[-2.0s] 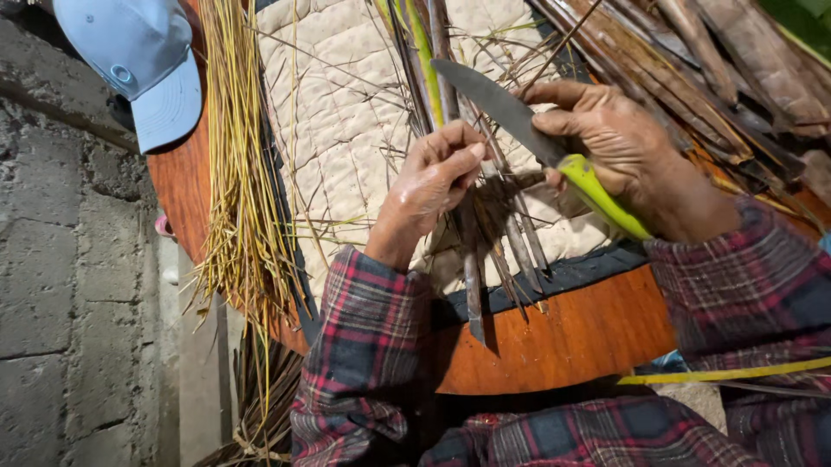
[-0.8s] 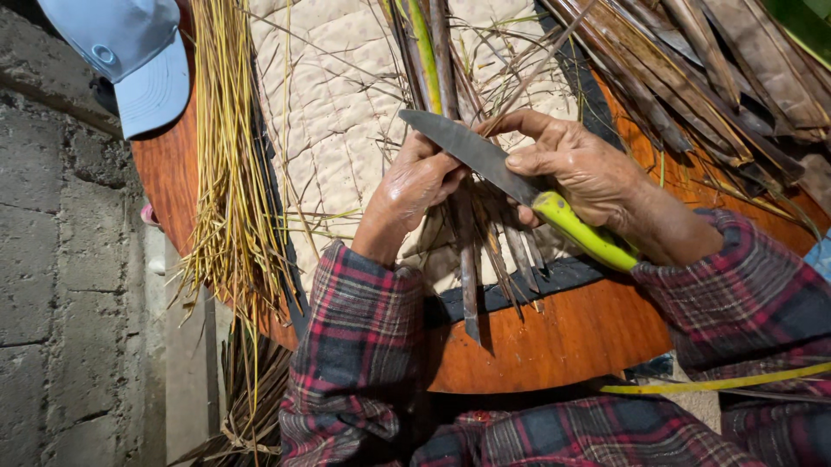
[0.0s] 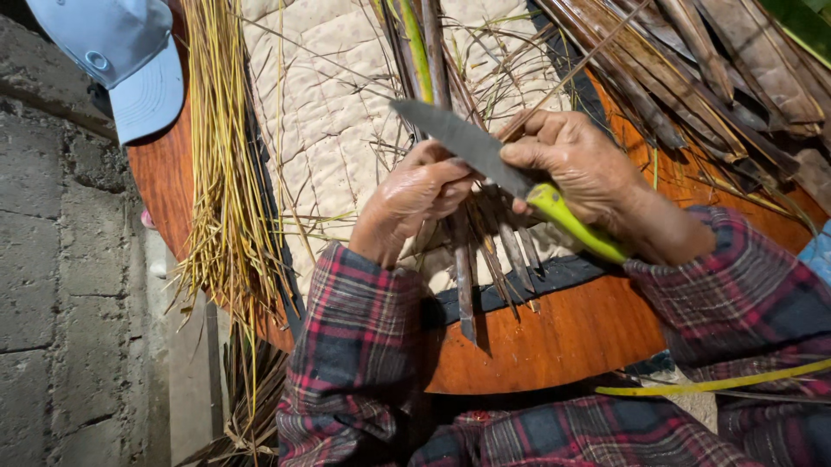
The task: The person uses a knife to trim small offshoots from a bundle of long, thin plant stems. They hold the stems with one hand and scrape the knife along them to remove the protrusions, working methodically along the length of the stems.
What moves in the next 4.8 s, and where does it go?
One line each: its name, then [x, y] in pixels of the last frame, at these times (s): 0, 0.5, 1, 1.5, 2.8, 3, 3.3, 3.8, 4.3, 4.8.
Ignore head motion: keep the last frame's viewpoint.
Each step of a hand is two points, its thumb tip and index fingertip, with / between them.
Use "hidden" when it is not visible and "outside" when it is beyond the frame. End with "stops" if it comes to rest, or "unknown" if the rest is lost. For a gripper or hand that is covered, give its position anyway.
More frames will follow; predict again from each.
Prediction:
knife with lime-green handle: [514, 182] [532, 163] [517, 190] [514, 195] [526, 170] [547, 151] [574, 115] [582, 111] [510, 194] [515, 193]
long thin brown leaf stem: [552, 92] [538, 87] [522, 88] [515, 86] [540, 91] [542, 88] [535, 94] [524, 93] [522, 101] [534, 96]
left hand: [476, 165]/[479, 166] [473, 154]/[475, 165] [467, 152]/[472, 151] [465, 149]/[469, 151] [480, 154]/[478, 154] [476, 154]/[473, 161] [468, 155]/[459, 162] [467, 149]/[461, 159] [469, 156]/[464, 163] [466, 162]/[463, 161]
right hand: [505, 145]/[510, 143] [515, 131]/[505, 106] [502, 164]/[491, 130] [496, 172]/[484, 133] [521, 142]/[516, 121] [541, 116]/[535, 102] [576, 85]/[569, 68] [582, 82]/[576, 58] [497, 173]/[482, 142] [500, 172]/[487, 141]

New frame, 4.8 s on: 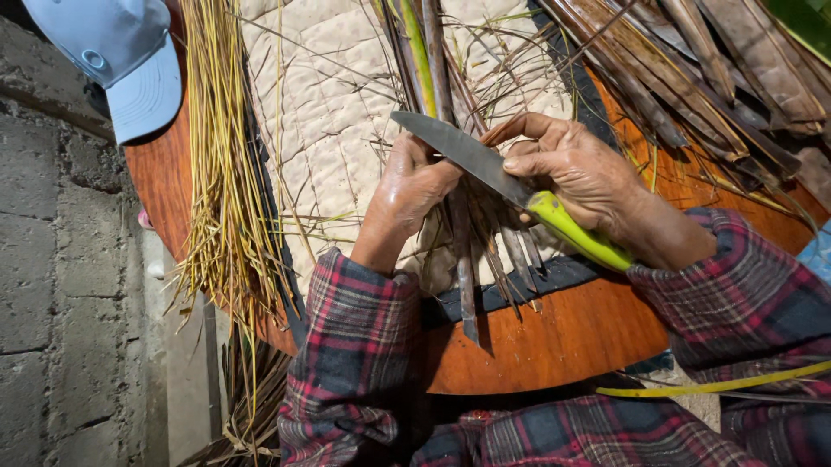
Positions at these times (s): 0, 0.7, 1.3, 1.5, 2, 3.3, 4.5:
knife with lime-green handle: [517, 192] [545, 156] [575, 118] [586, 107] [524, 182] [532, 169] [528, 175]
long thin brown leaf stem: [535, 95] [538, 86] [538, 84] [539, 85] [539, 81] [549, 81] [543, 97]
left hand: [467, 161]/[464, 160] [473, 154]/[463, 162] [469, 155]/[460, 161] [466, 155]/[457, 161] [462, 154]/[472, 142] [455, 144]/[456, 151] [465, 140]/[472, 148]
right hand: [501, 171]/[488, 140] [532, 129]/[526, 104] [573, 95]/[564, 65] [585, 80]/[577, 54] [513, 154]/[499, 130] [522, 139]/[516, 104] [511, 146]/[505, 131]

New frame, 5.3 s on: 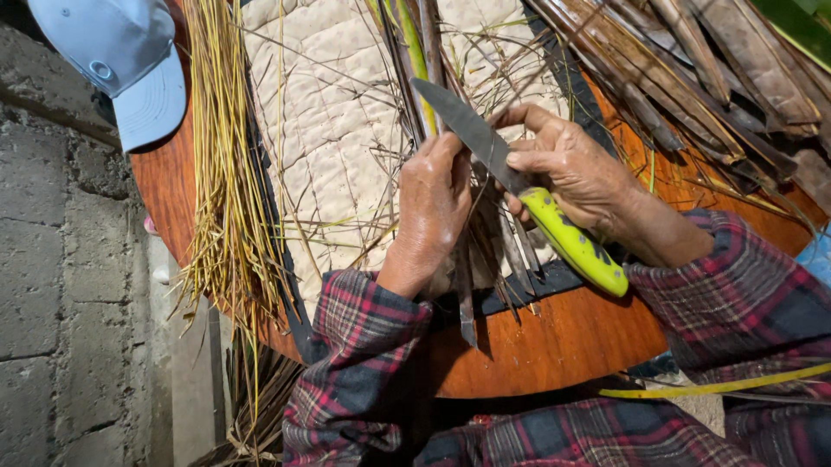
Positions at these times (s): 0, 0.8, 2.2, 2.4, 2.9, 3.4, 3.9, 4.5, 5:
knife with lime-green handle: [519, 185] [559, 148] [524, 197] [525, 196] [527, 202] [527, 185] [540, 169] [583, 119] [575, 125]
left hand: [463, 157]/[469, 158] [456, 174]/[466, 178] [420, 144]/[425, 132] [410, 141]/[408, 117] [408, 142]/[403, 91] [453, 160]/[462, 101] [459, 157]/[452, 90] [441, 162]/[448, 146] [437, 159]/[440, 162]
right hand: [507, 158]/[495, 123] [542, 118]/[535, 99] [502, 174]/[477, 140] [503, 176]/[477, 142] [502, 180]/[475, 144] [508, 157]/[489, 125] [520, 145]/[513, 110] [570, 93]/[567, 62] [567, 100]/[556, 74]

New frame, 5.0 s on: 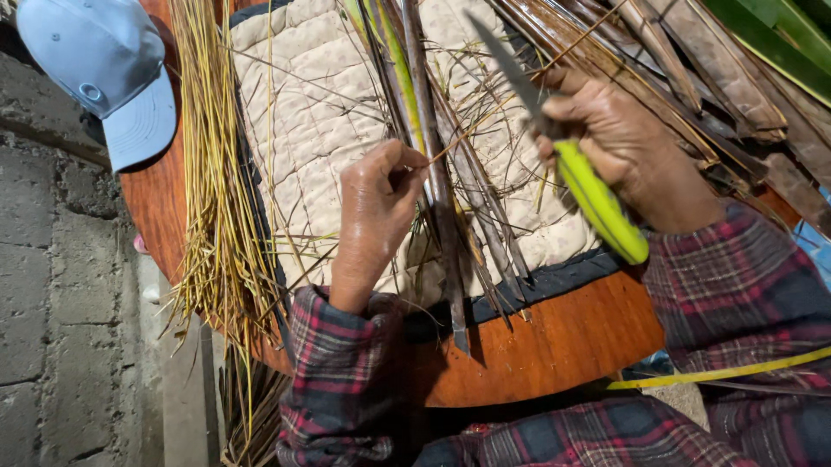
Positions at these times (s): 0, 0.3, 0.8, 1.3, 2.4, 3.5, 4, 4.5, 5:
knife with lime-green handle: [556, 135] [515, 186] [520, 178] [550, 135] [505, 208] [505, 206] [516, 186] [538, 157] [558, 133]
long thin brown leaf stem: [496, 108] [493, 108] [509, 106] [496, 108] [476, 132] [464, 145] [467, 146] [462, 146] [456, 148]
left hand: [423, 170]/[426, 173] [436, 170]/[440, 175] [430, 174]/[438, 176] [396, 178]/[406, 176] [420, 167]/[423, 166] [433, 170]/[436, 175] [438, 169]/[435, 183] [434, 176]/[426, 188] [426, 180]/[408, 197]
right hand: [546, 111]/[535, 86] [496, 160]/[485, 136] [499, 146]/[494, 126] [539, 106]/[532, 86] [483, 182]/[469, 162] [486, 180]/[467, 148] [492, 159]/[483, 131] [520, 128]/[506, 102] [542, 110]/[532, 80]

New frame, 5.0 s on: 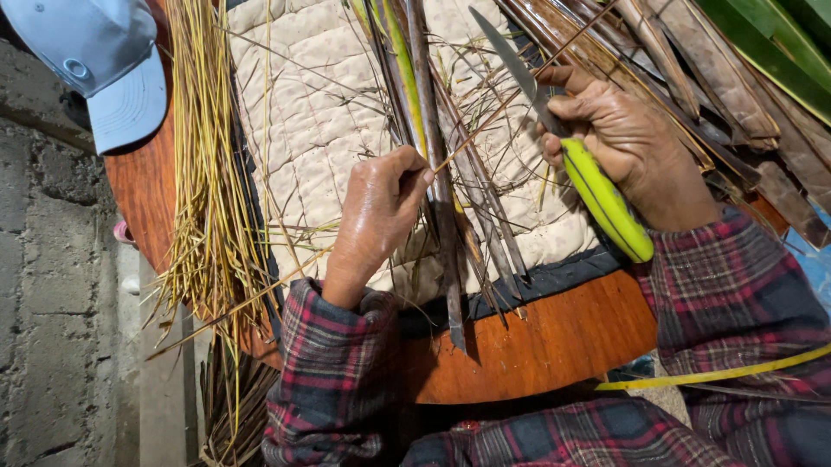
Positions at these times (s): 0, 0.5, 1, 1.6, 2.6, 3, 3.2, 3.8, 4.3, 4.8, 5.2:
knife with lime-green handle: [562, 134] [582, 117] [548, 149] [526, 215] [526, 215] [520, 206] [520, 203] [522, 198] [554, 158] [595, 116] [550, 156]
long thin brown leaf stem: [461, 144] [456, 147] [438, 153] [391, 150] [394, 150] [431, 154] [439, 155] [449, 157] [455, 163] [451, 162] [445, 159]
left hand: [429, 175]/[410, 191] [421, 176]/[401, 191] [424, 166]/[420, 174] [395, 155]/[396, 154] [389, 142]/[385, 168] [429, 161]/[424, 164] [433, 155]/[423, 165] [447, 171]/[441, 179] [442, 168]/[435, 186] [441, 170]/[431, 181] [435, 172]/[432, 174]
right hand: [547, 109]/[539, 79] [567, 92]/[558, 61] [533, 124]/[519, 95] [497, 185]/[478, 172] [495, 191]/[474, 166] [495, 182]/[463, 149] [498, 176]/[467, 142] [502, 169]/[476, 144] [529, 129]/[513, 103] [579, 90]/[571, 62] [536, 131]/[520, 100]

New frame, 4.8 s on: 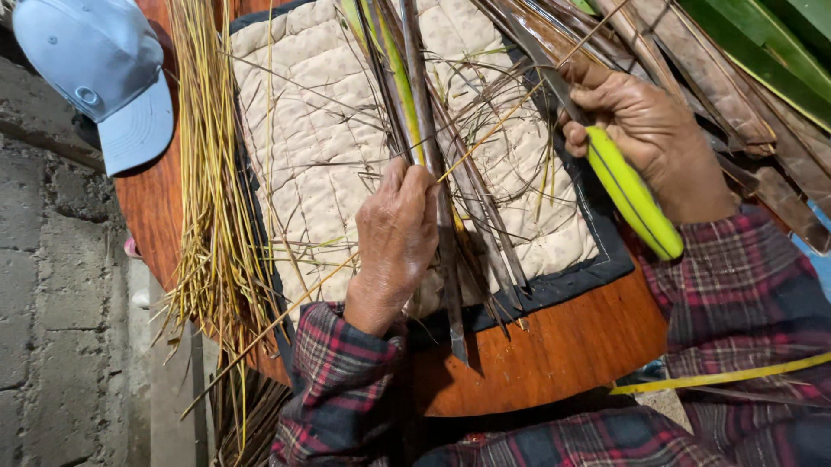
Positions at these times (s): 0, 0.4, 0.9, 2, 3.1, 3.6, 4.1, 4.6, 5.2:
knife with lime-green handle: [587, 125] [543, 165] [528, 186] [502, 218] [516, 210] [550, 158] [567, 131] [518, 204] [520, 215]
long thin brown leaf stem: [445, 174] [439, 171] [439, 172] [436, 176] [444, 174] [445, 166] [438, 160] [399, 163] [361, 159]
left hand: [435, 183]/[426, 193] [430, 184]/[427, 187] [425, 186]/[423, 190] [430, 189]/[431, 183] [437, 188]/[444, 189] [435, 191]/[436, 197] [432, 185]/[434, 194] [412, 177]/[413, 182] [365, 163]/[374, 166]
right hand: [569, 99]/[560, 73] [529, 141]/[512, 112] [510, 160]/[485, 135] [480, 190]/[460, 158] [490, 181]/[466, 156] [535, 126]/[520, 109] [556, 109]/[548, 91] [500, 178]/[478, 151] [495, 187]/[481, 167]

